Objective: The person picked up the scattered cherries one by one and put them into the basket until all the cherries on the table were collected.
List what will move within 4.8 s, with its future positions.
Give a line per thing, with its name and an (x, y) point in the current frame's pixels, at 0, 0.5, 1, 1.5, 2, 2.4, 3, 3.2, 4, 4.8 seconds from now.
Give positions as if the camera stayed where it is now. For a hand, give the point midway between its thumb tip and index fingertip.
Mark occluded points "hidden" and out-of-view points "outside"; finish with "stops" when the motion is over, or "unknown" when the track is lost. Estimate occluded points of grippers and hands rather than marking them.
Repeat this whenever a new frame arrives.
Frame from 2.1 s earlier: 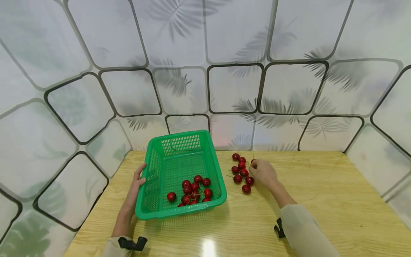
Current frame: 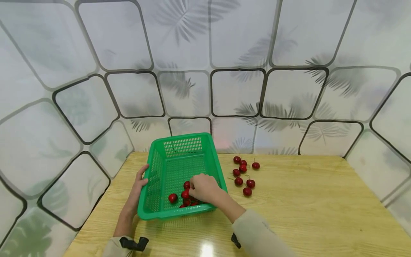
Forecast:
right hand: (195, 190) (189, 197) (188, 198) (189, 197) (187, 192) (195, 173) (235, 161) (243, 165) (249, 176) (252, 167)

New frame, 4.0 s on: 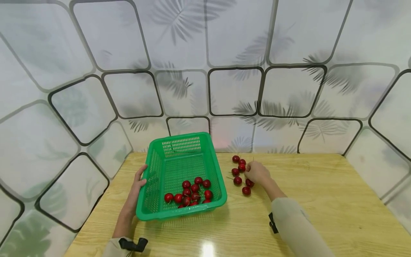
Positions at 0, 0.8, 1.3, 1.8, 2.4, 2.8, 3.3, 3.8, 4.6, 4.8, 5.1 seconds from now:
red cherry: (249, 183) (252, 178) (248, 167) (227, 157) (196, 186) (182, 190) stops
right hand: (248, 175) (251, 167) (249, 157) (231, 152) (197, 181) (190, 191) (192, 192) (196, 187) (192, 173) (201, 160) (227, 153)

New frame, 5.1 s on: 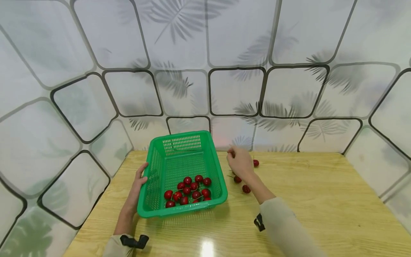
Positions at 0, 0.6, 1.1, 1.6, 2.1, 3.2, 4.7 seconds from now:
red cherry: hidden hidden hidden (234, 167) (223, 159) (178, 186) (178, 183)
right hand: (227, 154) (229, 171) (231, 171) (236, 165) (225, 156) (194, 188) (194, 192)

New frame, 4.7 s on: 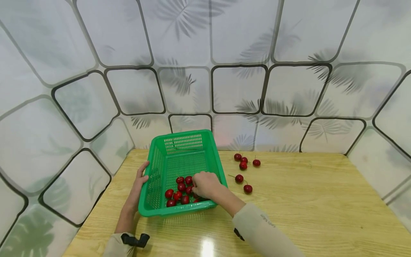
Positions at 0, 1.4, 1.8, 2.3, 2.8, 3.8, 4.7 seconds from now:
red cherry: (239, 178) (239, 178) (239, 178) (239, 178) (239, 178) (239, 177) (239, 159)
right hand: (196, 189) (194, 170) (222, 152) (237, 166) (230, 174) (236, 167) (244, 155)

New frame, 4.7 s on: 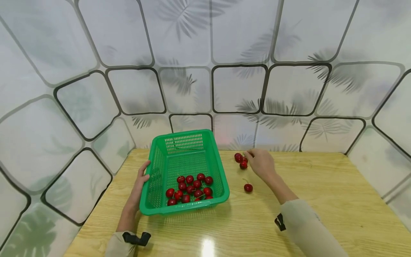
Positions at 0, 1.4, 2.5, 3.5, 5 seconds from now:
red cherry: (239, 158) (190, 188) hidden hidden hidden
right hand: (244, 154) (190, 183) (187, 196) (184, 189) (240, 169)

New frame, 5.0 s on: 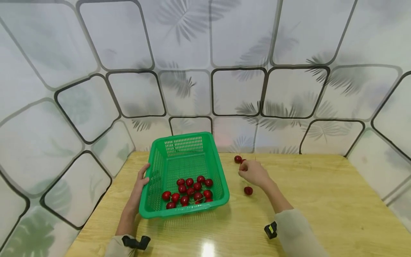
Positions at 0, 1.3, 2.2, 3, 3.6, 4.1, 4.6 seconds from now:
red cherry: (249, 191) (249, 191) (250, 192) (246, 173) (210, 169) (202, 173) hidden
right hand: (240, 171) (251, 184) (250, 181) (246, 161) (213, 163) (202, 170) (204, 175)

